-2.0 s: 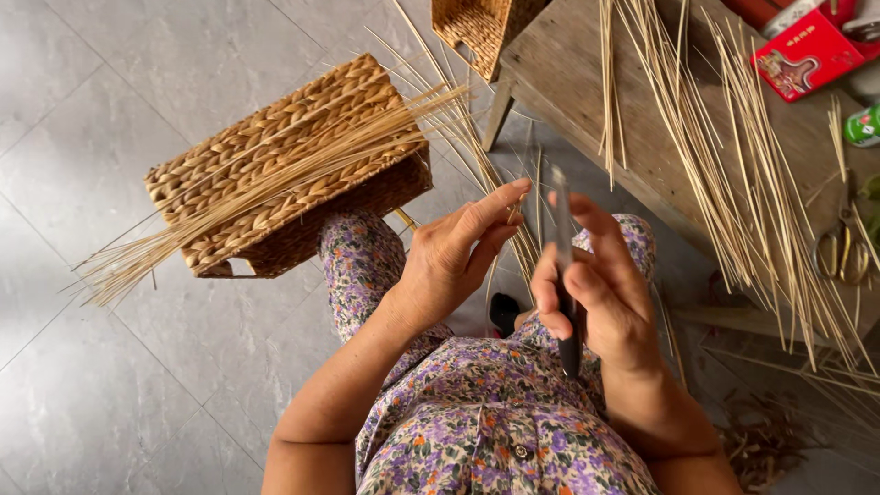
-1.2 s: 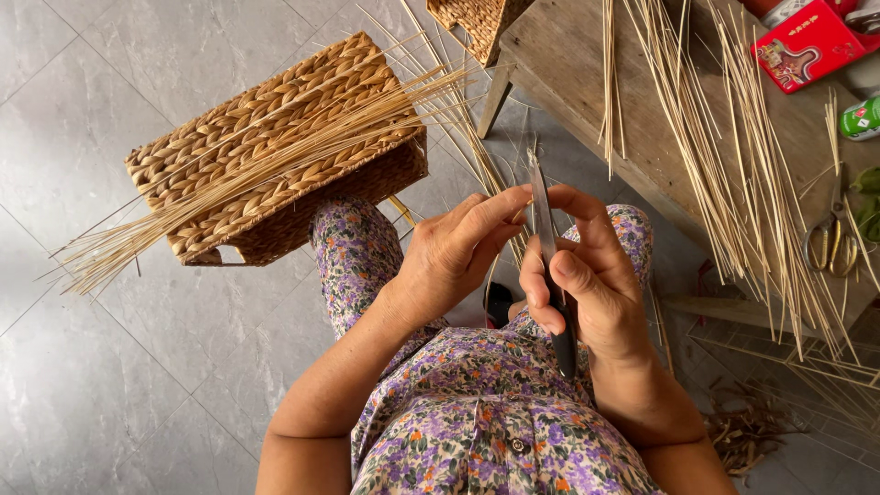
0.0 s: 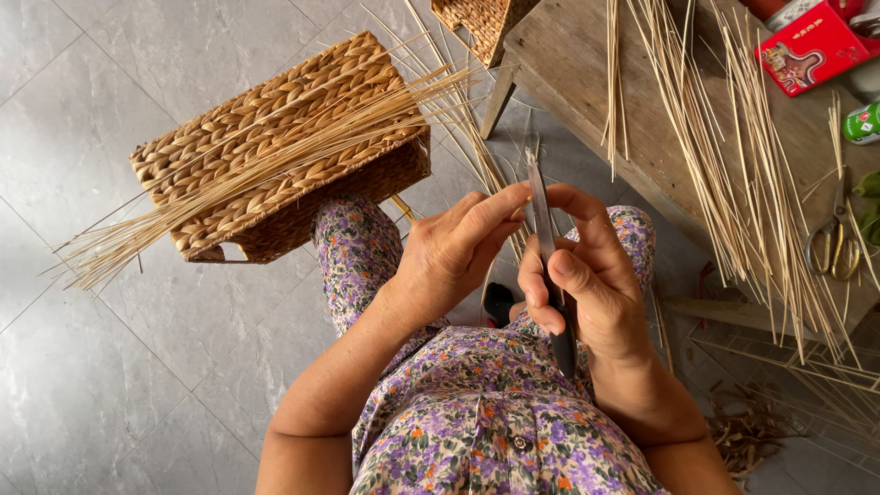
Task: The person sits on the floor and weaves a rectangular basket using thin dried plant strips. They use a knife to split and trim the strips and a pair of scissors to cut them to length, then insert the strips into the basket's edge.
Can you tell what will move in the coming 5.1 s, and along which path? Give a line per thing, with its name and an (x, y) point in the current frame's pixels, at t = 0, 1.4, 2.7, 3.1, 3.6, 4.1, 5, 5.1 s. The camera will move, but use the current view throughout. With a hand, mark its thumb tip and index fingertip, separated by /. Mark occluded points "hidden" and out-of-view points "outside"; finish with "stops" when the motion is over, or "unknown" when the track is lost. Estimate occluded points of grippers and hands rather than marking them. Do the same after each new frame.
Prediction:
black-handled knife: (550, 268) (543, 264) (511, 300) (540, 284) (527, 300) (532, 304) (501, 211) (519, 209)
thin dried plant strip: (527, 213) (531, 209) (442, 177) (510, 186) (469, 165) (147, 121) (373, 168) (487, 199)
split-off plant strip: hidden hidden hidden hidden hidden hidden (325, 152) (339, 168)
left hand: (516, 229)/(525, 183) (501, 228)/(527, 187) (375, 98)/(367, 95) (511, 201)/(512, 173) (450, 99)/(462, 91) (202, 116)/(200, 93) (403, 186)/(403, 165) (373, 185)/(366, 161)
right hand: (561, 254)/(541, 189) (556, 251)/(544, 188) (481, 256)/(472, 242) (515, 226)/(503, 213) (502, 258)/(497, 245) (510, 261)/(505, 253) (471, 209)/(477, 203) (486, 201)/(488, 199)

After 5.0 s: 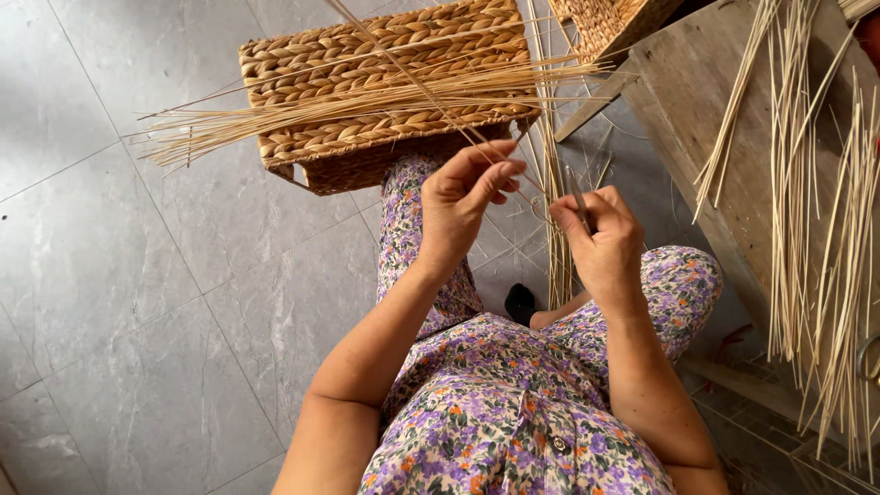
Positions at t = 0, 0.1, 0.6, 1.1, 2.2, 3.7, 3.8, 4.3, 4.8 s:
black-handled knife: (584, 220) (604, 223) (751, 274) (716, 278) (538, 238) (655, 282) (654, 282) (653, 283) (639, 280)
thin dried plant strip: (474, 138) (574, 203) (763, 205) (709, 223) (521, 122) (646, 200) (646, 200) (640, 203) (637, 188)
split-off plant strip: (437, 107) (445, 127) (311, 96) hidden hidden hidden hidden hidden hidden
left hand: (502, 165)/(507, 144) (473, 155)/(473, 128) (338, 80)/(334, 73) (366, 73)/(373, 69) (537, 85)/(549, 35) (616, 221)/(658, 174) (615, 217)/(657, 172) (607, 213)/(653, 173) (601, 199)/(635, 172)
right hand: (555, 208)/(562, 205) (573, 205)/(576, 204) (721, 243)/(728, 228) (684, 251)/(688, 236) (521, 238)/(520, 234) (686, 262)/(672, 184) (685, 260)/(674, 182) (685, 263)/(665, 188) (660, 240)/(641, 178)

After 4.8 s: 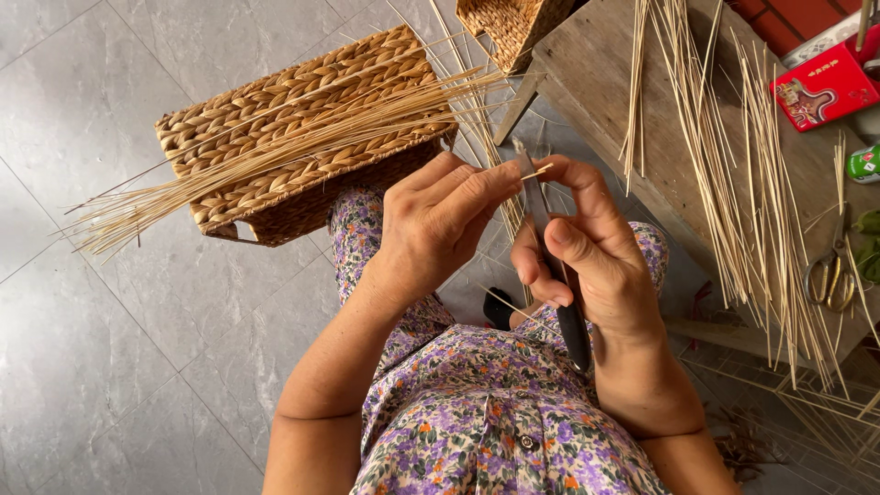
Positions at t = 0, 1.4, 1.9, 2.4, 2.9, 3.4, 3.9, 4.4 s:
black-handled knife: (553, 258) (525, 294) (556, 287) (533, 307) (539, 307) (548, 315) stops
thin dried plant strip: (529, 176) (464, 181) (513, 170) (416, 95) (253, 121) hidden hidden hidden
left hand: (506, 193)/(520, 162) (402, 31)/(406, 49) (515, 174)/(520, 163) (398, 82)/(420, 84) (275, 118)/(279, 104) (298, 122)/(312, 115) (302, 143)/(318, 139) (288, 147)/(315, 145)
right hand: (558, 218)/(534, 166) (488, 244)/(476, 222) (522, 223)/(509, 198) (502, 265)/(495, 250) (510, 267)/(505, 257) (516, 272)/(512, 261) stops

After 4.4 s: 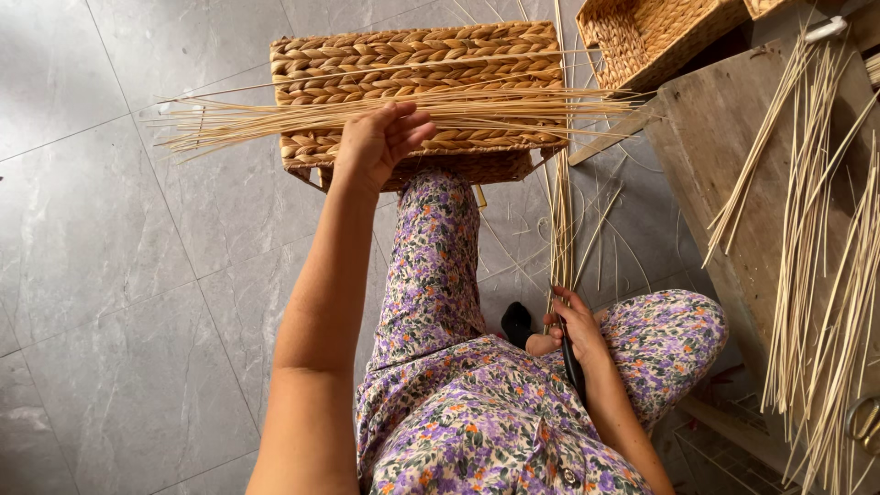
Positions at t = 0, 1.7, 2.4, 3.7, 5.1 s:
black-handled knife: (568, 349) (590, 325) (555, 307) (707, 328) (665, 337)
thin dried plant strip: hidden (559, 199) (655, 170) (698, 255) (680, 267)
left hand: (387, 100)/(412, 106) (607, 48)/(615, 49) (645, 187)/(651, 170) (672, 264)/(714, 241) (653, 268)/(679, 241)
right hand: (552, 295)/(550, 284) (599, 272)/(586, 262) (546, 261)/(535, 261) (742, 314)/(735, 245) (693, 300)/(678, 258)

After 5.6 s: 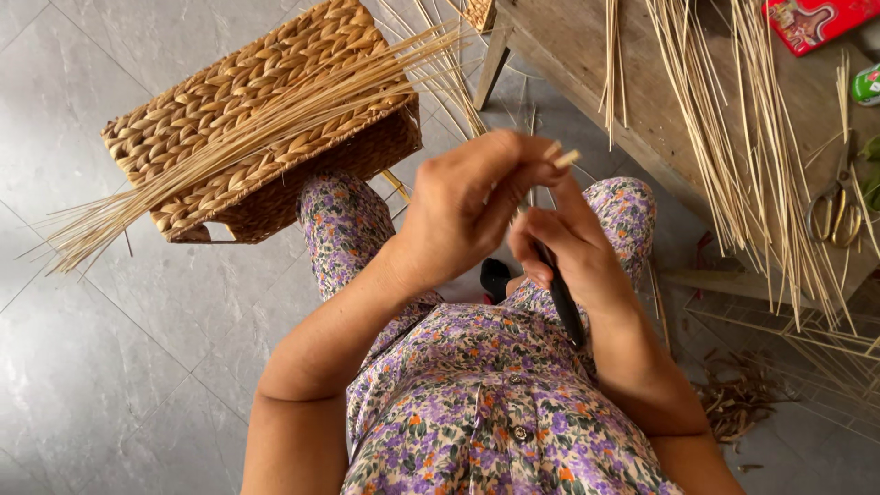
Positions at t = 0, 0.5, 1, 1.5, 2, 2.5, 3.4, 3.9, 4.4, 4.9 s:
black-handled knife: (551, 268) (527, 266) (531, 262) (527, 253) (556, 177) (585, 194) (534, 241) (649, 208) (570, 240) (720, 212)
thin dried plant strip: (550, 172) (488, 141) (415, 138) (389, 127) (326, 199) (517, 206) (520, 241) (519, 250) (498, 229) (361, 188)
fine pale plant sliver: hidden hidden hidden hidden hidden hidden hidden hidden (497, 243) (588, 206)
left hand: (545, 164)/(553, 142) (480, 88)/(487, 88) (294, 17)/(318, 26) outside outside outside (492, 254)/(498, 263) (476, 277)/(486, 286) (483, 242)/(494, 240) (390, 237)/(380, 209)
right hand: (533, 208)/(521, 174) (495, 208)/(487, 192) (496, 211)/(492, 199) (496, 201)/(494, 192) (550, 172)/(562, 144) (565, 189)/(590, 158) (528, 252)/(532, 209) (665, 170)/(654, 161) (531, 225)/(527, 226) (776, 135)/(756, 155)

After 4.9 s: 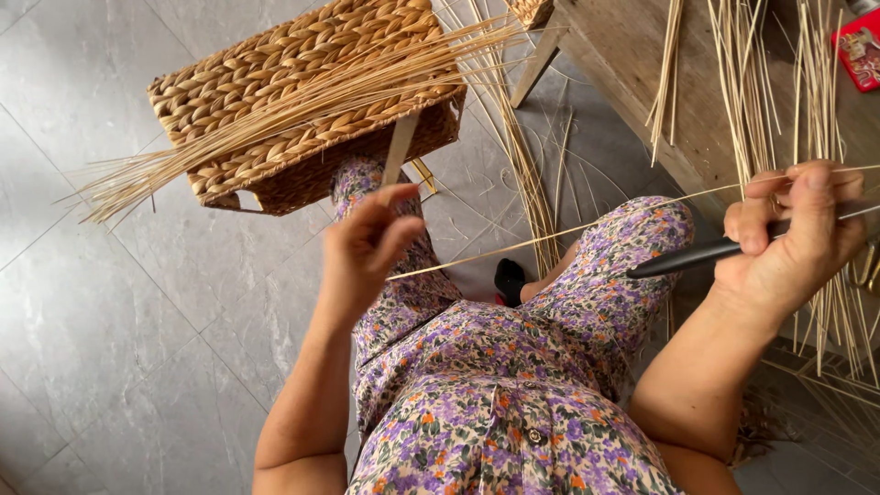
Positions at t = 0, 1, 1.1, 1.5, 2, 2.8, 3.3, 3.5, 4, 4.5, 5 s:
black-handled knife: (756, 239) (649, 199) (592, 224) (552, 244) (582, 238) (576, 271) (566, 270) (562, 271) (557, 276) stops
thin dried plant strip: (393, 172) (381, 166) (382, 159) (447, 152) (497, 271) (504, 212) (507, 211) (507, 210) (507, 201) stops
left hand: (416, 225)/(409, 196) (376, 190)/(385, 183) (397, 177)/(405, 171) (471, 174)/(473, 163) (500, 255)/(505, 233) (515, 228)/(528, 207) (519, 230)/(530, 203) (520, 228)/(530, 204) (523, 212)/(529, 195) stops
right hand: (827, 167)/(802, 185) (669, 150)/(619, 147) (572, 189)/(542, 183) (510, 234)/(505, 239) (537, 232)/(538, 222) (598, 252)/(570, 174) (592, 250)/(565, 178) (582, 245)/(561, 181) (582, 242)/(559, 182) (577, 243)/(554, 184) (578, 239)/(550, 185)

